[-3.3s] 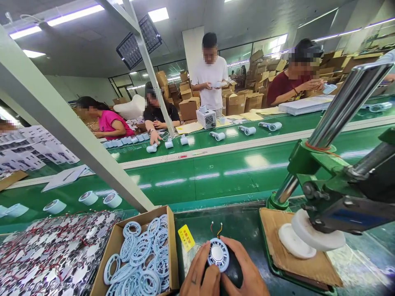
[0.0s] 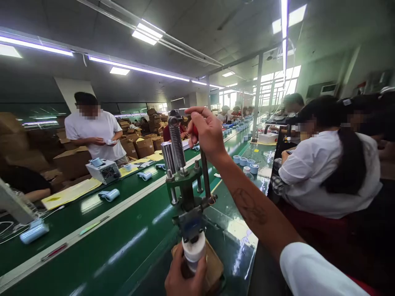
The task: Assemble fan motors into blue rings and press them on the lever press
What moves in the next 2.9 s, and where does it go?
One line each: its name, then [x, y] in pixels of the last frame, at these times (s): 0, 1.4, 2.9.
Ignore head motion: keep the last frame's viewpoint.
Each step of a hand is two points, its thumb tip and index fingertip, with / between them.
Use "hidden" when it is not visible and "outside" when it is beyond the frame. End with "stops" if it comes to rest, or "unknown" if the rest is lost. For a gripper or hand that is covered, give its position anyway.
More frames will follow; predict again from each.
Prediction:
light blue fan motor housing: hidden [192, 261] [164, 287]
metal press lever with red knob: [204, 169] [263, 268] [205, 171]
right hand: [190, 114]/[185, 115] outside [193, 128]/[186, 128]

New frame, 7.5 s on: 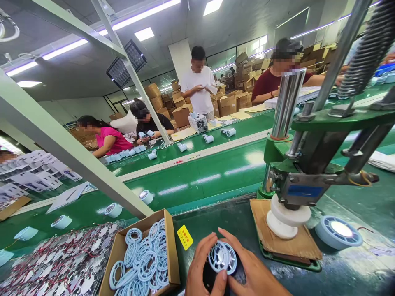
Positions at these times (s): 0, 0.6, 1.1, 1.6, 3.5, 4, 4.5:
light blue fan motor housing: [223, 257] [226, 257] [225, 257] [225, 258] [279, 221] [279, 225] [279, 222]
left hand: [222, 270]/[215, 241] [222, 278]/[220, 231] [225, 272]/[215, 237] [226, 276]/[221, 239] [287, 228]/[270, 203] [283, 235]/[263, 202] [288, 231]/[275, 207]
right hand: [229, 276]/[218, 232] [232, 276]/[224, 225] [234, 278]/[222, 228] [233, 279]/[218, 235] outside outside unknown

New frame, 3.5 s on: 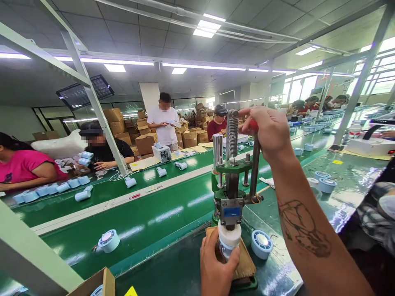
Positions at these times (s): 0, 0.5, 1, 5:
light blue fan motor housing: [227, 247] [231, 252] [229, 247] [267, 240]
light blue fan motor housing: [109, 241] [109, 241] [109, 241] outside
metal press lever with red knob: [256, 163] [271, 251] [261, 172] hidden
left hand: [233, 253]/[221, 231] [232, 262]/[216, 231] [234, 256]/[224, 234] outside
right hand: [250, 108]/[240, 117] outside/[266, 263] [287, 117]/[274, 120] outside/[182, 290]

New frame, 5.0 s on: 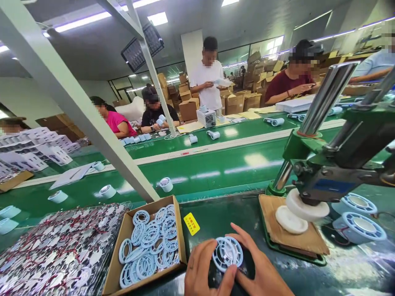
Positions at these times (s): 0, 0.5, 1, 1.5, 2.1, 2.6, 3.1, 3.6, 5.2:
light blue fan motor housing: [230, 252] [233, 251] [235, 249] [285, 215] [298, 216] [293, 223] [295, 219] [306, 230] hidden
light blue slotted ring: [225, 254] [233, 249] [235, 248] [287, 210] hidden hidden hidden [306, 226] hidden
light blue fan motor housing: [165, 184] [165, 184] [165, 184] [165, 184] [165, 184] [165, 184] [165, 184] [165, 184] [194, 179]
left hand: [229, 266]/[219, 244] [235, 255]/[224, 238] [233, 262]/[222, 238] [288, 219]/[274, 199] [305, 219]/[286, 198] [299, 226]/[280, 201] [298, 222]/[283, 204] [298, 239]/[286, 211] [152, 231]/[159, 225]
right hand: [237, 266]/[233, 229] [240, 265]/[231, 234] [251, 266]/[235, 231] unknown

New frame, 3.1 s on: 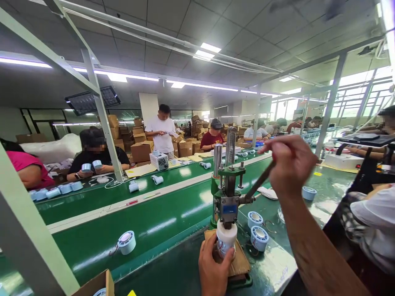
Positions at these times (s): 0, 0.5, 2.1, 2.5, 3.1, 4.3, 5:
light blue fan motor housing: [225, 245] [229, 252] hidden [251, 239] stops
light blue slotted ring: hidden [229, 248] hidden [252, 235] stops
light blue fan motor housing: [127, 243] [127, 243] [141, 235] [163, 259] [176, 294] outside outside
metal press lever with red knob: [262, 178] [248, 170] hidden hidden hidden hidden hidden
left hand: [228, 248]/[219, 236] [229, 265]/[219, 241] outside unknown
right hand: [271, 143]/[263, 145] [244, 131]/[238, 132] [141, 242]/[137, 234] [164, 268]/[155, 248] outside/[171, 271] outside/[172, 276] outside/[176, 275]

